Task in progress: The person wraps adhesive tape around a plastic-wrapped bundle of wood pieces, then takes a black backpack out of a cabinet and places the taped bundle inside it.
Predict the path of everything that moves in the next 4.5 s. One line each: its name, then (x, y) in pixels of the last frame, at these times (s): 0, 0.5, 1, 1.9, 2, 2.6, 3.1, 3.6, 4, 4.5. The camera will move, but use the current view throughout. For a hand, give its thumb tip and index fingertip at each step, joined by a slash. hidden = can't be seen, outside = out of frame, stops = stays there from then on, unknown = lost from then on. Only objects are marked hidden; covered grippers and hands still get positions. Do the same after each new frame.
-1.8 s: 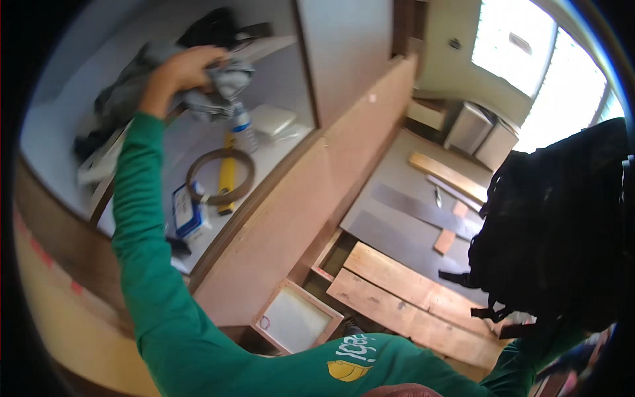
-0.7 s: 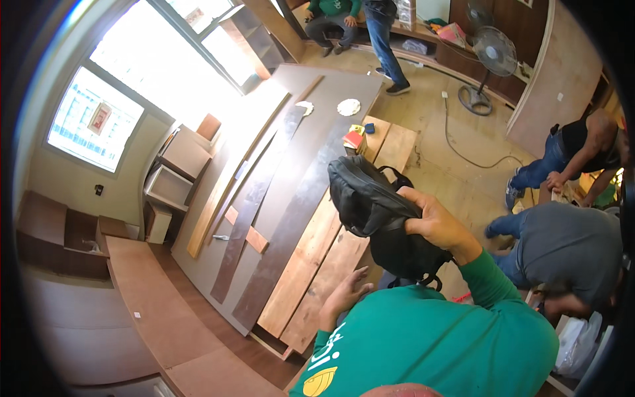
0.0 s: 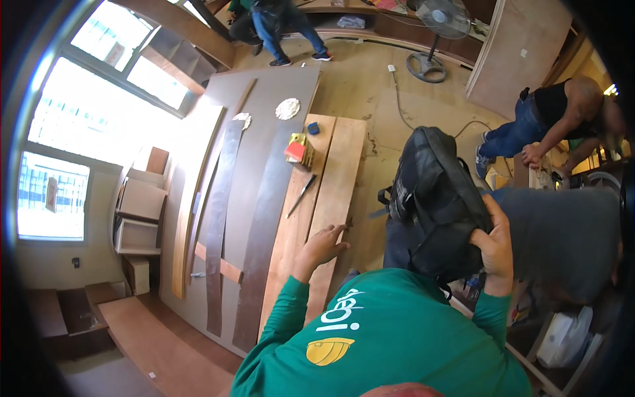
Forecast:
black backpack: (437, 203) (451, 59) (376, 20) outside outside outside outside stops
left hand: (348, 246)/(344, 226) (409, 140)/(402, 127) (386, 34)/(373, 44) outside outside outside outside outside outside outside
right hand: (469, 233)/(467, 203) (469, 88)/(461, 74) (393, 41)/(392, 33) outside outside outside outside (361, 7)/(364, 10) outside/(345, 0) outside

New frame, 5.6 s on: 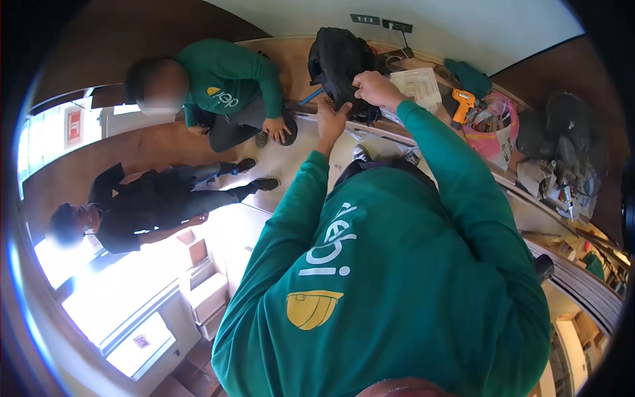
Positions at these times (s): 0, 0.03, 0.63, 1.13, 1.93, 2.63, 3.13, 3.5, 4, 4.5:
black backpack: (342, 69) (341, 69) (343, 79) (344, 76) (344, 76) (346, 67) (362, 71) (371, 75) (375, 76) (370, 82)
taped plastic-wrapped bundle of wood pieces: (416, 92) (416, 92) (416, 92) (416, 92) (416, 92) (405, 88) (406, 78) (415, 78) (423, 76) (414, 79)
left hand: (349, 106)/(329, 100) (349, 104)/(331, 100) (362, 125)/(345, 111) (353, 234)/(355, 235) (356, 186)/(351, 185) (354, 92)/(330, 77) (369, 95)/(359, 73) (376, 102)/(369, 80) (376, 101)/(363, 83) (341, 236)/(341, 231)
right hand: (356, 93)/(355, 85) (356, 93)/(356, 85) (410, 149)/(416, 150) (460, 177)/(461, 180) (434, 124)/(446, 100) (411, 83)/(421, 52) (396, 61)/(421, 45) (406, 68)/(432, 52) (444, 65)/(461, 62) (449, 228)/(451, 228)

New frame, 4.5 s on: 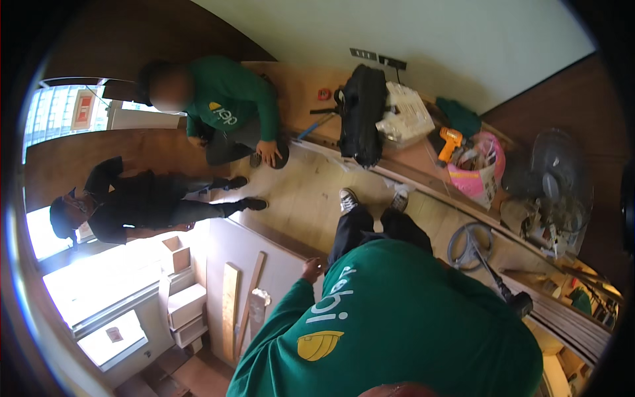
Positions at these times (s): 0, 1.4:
left hand: (322, 257)/(323, 254) (347, 279)/(347, 278)
right hand: (429, 262)/(432, 261) (447, 230)/(446, 231)

